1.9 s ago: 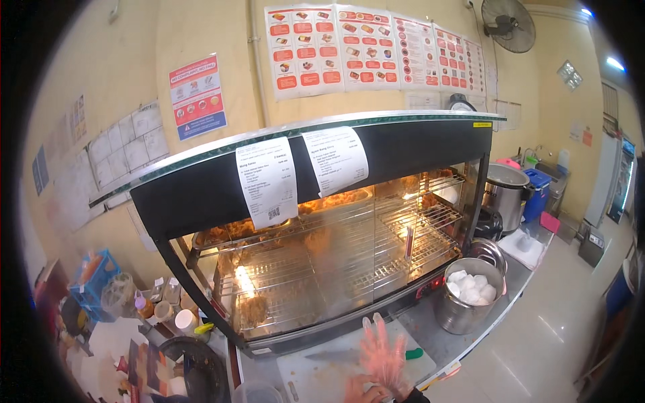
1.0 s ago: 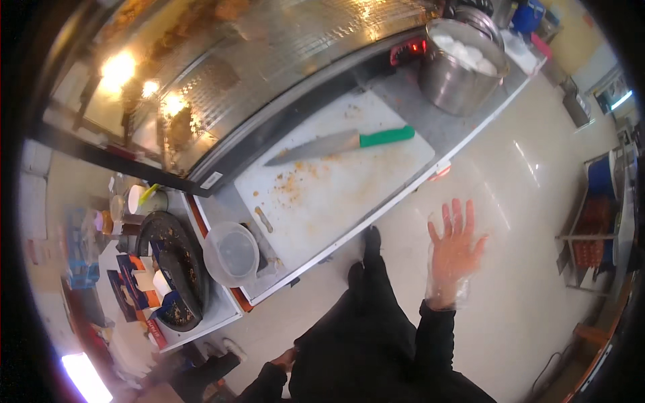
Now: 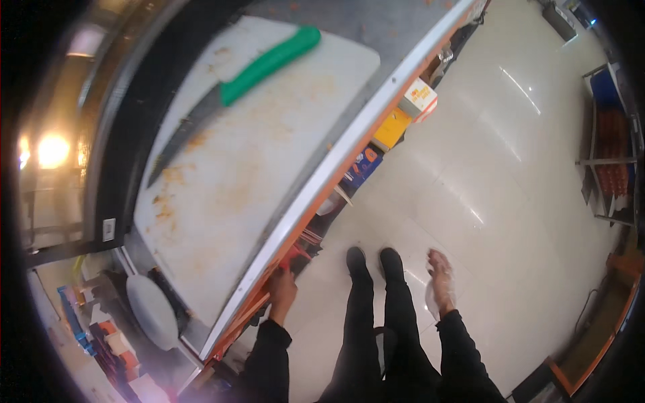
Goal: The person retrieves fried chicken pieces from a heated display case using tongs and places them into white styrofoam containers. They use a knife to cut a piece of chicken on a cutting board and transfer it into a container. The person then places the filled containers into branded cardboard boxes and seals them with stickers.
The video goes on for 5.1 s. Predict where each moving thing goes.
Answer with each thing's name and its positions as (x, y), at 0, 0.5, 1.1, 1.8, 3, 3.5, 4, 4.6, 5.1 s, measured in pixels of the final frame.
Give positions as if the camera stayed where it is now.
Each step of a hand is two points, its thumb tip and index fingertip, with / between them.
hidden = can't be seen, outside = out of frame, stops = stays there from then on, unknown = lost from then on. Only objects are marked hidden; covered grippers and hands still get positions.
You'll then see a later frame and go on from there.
red cardboard takeaway box: (294, 256) (463, 288) (285, 320) (113, 214) hidden (93, 232) (93, 232) (101, 248) (117, 246)
paper-wrapped rice ball: hidden hidden hidden hidden hidden hidden (158, 197) (184, 197) (197, 190)
left hand: (290, 277)/(287, 268) (413, 329)/(430, 312) outside/(180, 393) unknown

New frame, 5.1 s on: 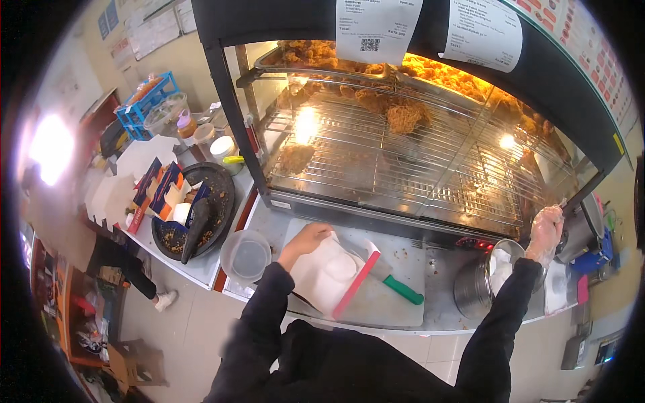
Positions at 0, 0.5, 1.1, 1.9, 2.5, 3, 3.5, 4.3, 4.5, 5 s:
red cardboard takeaway box: (331, 279) (338, 306) (319, 303) (244, 297) (210, 271) (191, 301) (158, 324) (149, 308) stops
paper-wrapped rice ball: (339, 267) (343, 288) (335, 286) (277, 293) (228, 294) (212, 312) (175, 338) (166, 322) stops
fried chicken piece: hidden hidden (299, 96) (299, 96) (299, 100) (249, 187) (153, 234) (150, 229) stops
black stone pestle: (198, 226) (198, 226) (198, 226) (198, 226) (198, 226) (198, 226) (198, 226) (198, 226) (219, 208) (156, 195)
sliding glass door with red handle: (353, 131) (353, 131) (365, 140) (485, 174) (485, 174) (485, 174) (485, 174) hidden hidden hidden
left hand: (330, 238)/(335, 236) (349, 275)/(351, 271) (342, 276)/(346, 270) (243, 272)/(249, 267) (227, 277)/(234, 266) (188, 310)/(196, 299) (159, 347)/(160, 335) (150, 332)/(153, 321) stops
right hand: (562, 218)/(563, 211) (379, 182)/(382, 170) (286, 162)/(279, 150) (337, 163)/(339, 160) (290, 103)/(298, 92) (253, 189)/(257, 178) (157, 240)/(164, 233) (198, 242)/(196, 216) (227, 232)/(228, 210) (177, 216)/(173, 187)

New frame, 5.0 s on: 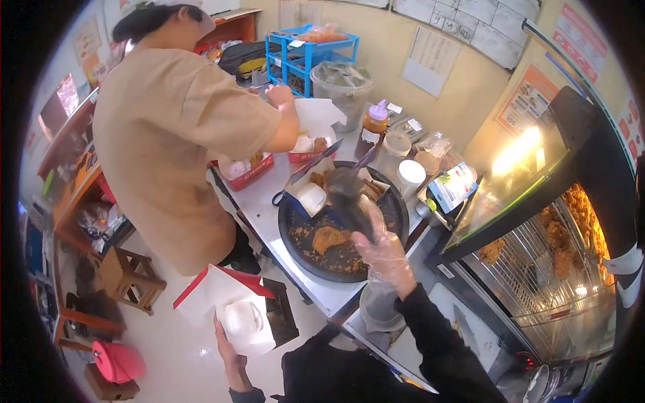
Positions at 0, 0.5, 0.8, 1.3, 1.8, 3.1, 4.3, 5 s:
red cardboard takeaway box: (239, 310) (238, 325) (239, 328) (237, 327) (241, 323) (246, 315) (275, 265) (320, 257)
paper-wrapped rice ball: (242, 318) (240, 333) (245, 336) (242, 334) (245, 330) (250, 328) (268, 291) (299, 271)
fried chicken piece: (330, 239) (330, 239) (330, 239) (330, 239) (330, 239) (327, 240) (367, 230) (333, 260)
black stone pestle: (349, 201) (330, 208) (327, 235) (337, 224) (365, 232) (403, 232) stops
left hand: (215, 321)/(221, 306) (215, 336)/(220, 322) (217, 339)/(221, 324) (217, 340)/(220, 325) (218, 334)/(223, 319) (223, 332)/(228, 318) (243, 296)/(238, 280) (278, 275)/(277, 261)
right hand: (355, 236)/(369, 200) (351, 240)/(352, 205) (342, 251)/(340, 230) (355, 244)/(356, 221) (383, 258)/(383, 228) (312, 258)/(324, 229) (373, 207)/(363, 220) (394, 247)/(370, 236)

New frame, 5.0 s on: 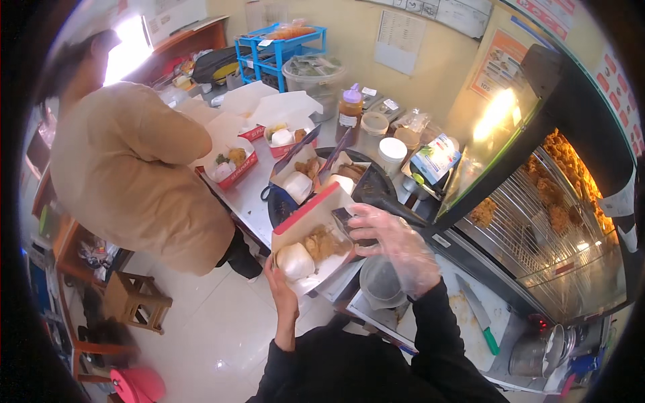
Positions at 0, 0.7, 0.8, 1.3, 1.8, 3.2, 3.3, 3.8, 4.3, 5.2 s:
red cardboard takeaway box: (312, 242) (323, 224) stops
paper-wrapped rice ball: (295, 261) (309, 247) stops
fried chicken piece: (326, 243) (337, 233) stops
order receipt with QR code: (615, 205) (615, 205) (615, 205) (615, 205) (615, 205) (615, 205) (615, 205) (623, 191) (409, 344) (249, 277)
left hand: (275, 267)/(272, 254) (401, 283)/(401, 275) (412, 287)/(413, 283) (457, 292)/(454, 291) (433, 264)/(434, 251) (378, 340)/(374, 343) (378, 341)/(375, 345) (403, 361)/(404, 361) (364, 384)/(382, 325) (245, 297)/(249, 286)
right hand: (381, 217)/(357, 212) (457, 282)/(420, 266) (459, 291)/(428, 274) (445, 346)/(455, 327) (533, 294)/(537, 288) (441, 390)/(440, 385) (437, 381)/(433, 376) (614, 209)/(617, 197) (397, 348)/(396, 337) (345, 135)/(345, 138)

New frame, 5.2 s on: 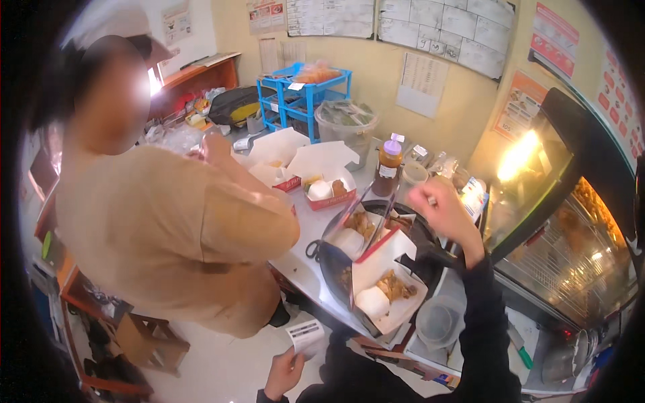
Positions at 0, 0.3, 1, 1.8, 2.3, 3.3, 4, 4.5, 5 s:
order receipt with QR code: (306, 337) (293, 343) (301, 342) (310, 340) (303, 342) (349, 301) (350, 303) (295, 262) (223, 194)
small packet of green vegetables: hidden hidden (357, 121) (362, 221) stops
left hand: (304, 357)/(307, 345) (287, 364)/(288, 356) (295, 368)/(296, 366) (303, 358)/(304, 349) (302, 356)/(303, 349) (329, 295)/(349, 292) (326, 289)/(349, 287) (300, 268)/(310, 249) (226, 207)/(239, 200)
right hand: (414, 198)/(412, 200) (376, 117)/(378, 114) (361, 122)/(363, 116) (373, 221)/(368, 215) (389, 193)/(378, 180) (411, 256)/(404, 236) (367, 305)/(358, 275) (364, 253)/(352, 235) (304, 124)/(306, 123)

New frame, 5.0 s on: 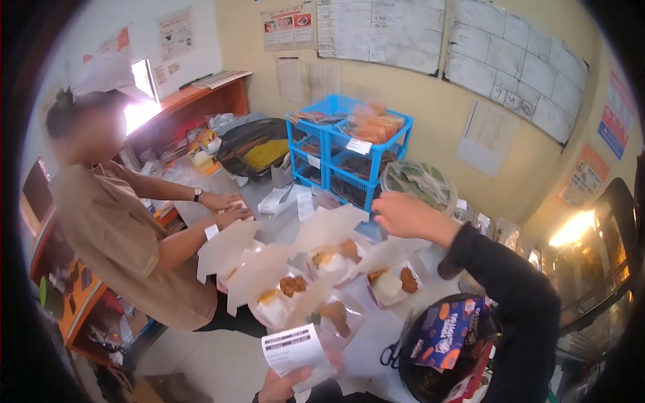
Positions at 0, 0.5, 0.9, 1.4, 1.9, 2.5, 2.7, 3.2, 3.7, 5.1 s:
order receipt with QR code: (298, 357) (244, 317) (253, 306) (264, 307) (314, 319) (334, 325) (327, 333) hidden hidden hidden
clear packet of orange sauce: hidden (368, 114) (329, 117) (526, 289) (492, 313) (476, 324) hidden hidden hidden hidden
small condiment sachet: hidden hidden hidden hidden hidden hidden hidden hidden (312, 148) (488, 318)
left hand: (307, 371)/(311, 345) (252, 326)/(259, 317) (253, 318)/(262, 312) (272, 320)/(284, 314) (311, 344)/(316, 332) (339, 337)/(342, 325) (322, 350)/(334, 338) unknown
right hand: (379, 219)/(380, 215) (350, 125)/(350, 122) (343, 105)/(336, 99) (540, 268)/(536, 271) (498, 310)/(499, 307) (483, 313)/(481, 317) (495, 300)/(499, 304) (318, 171)/(320, 171) (318, 155)/(318, 157) (485, 332)/(492, 316)

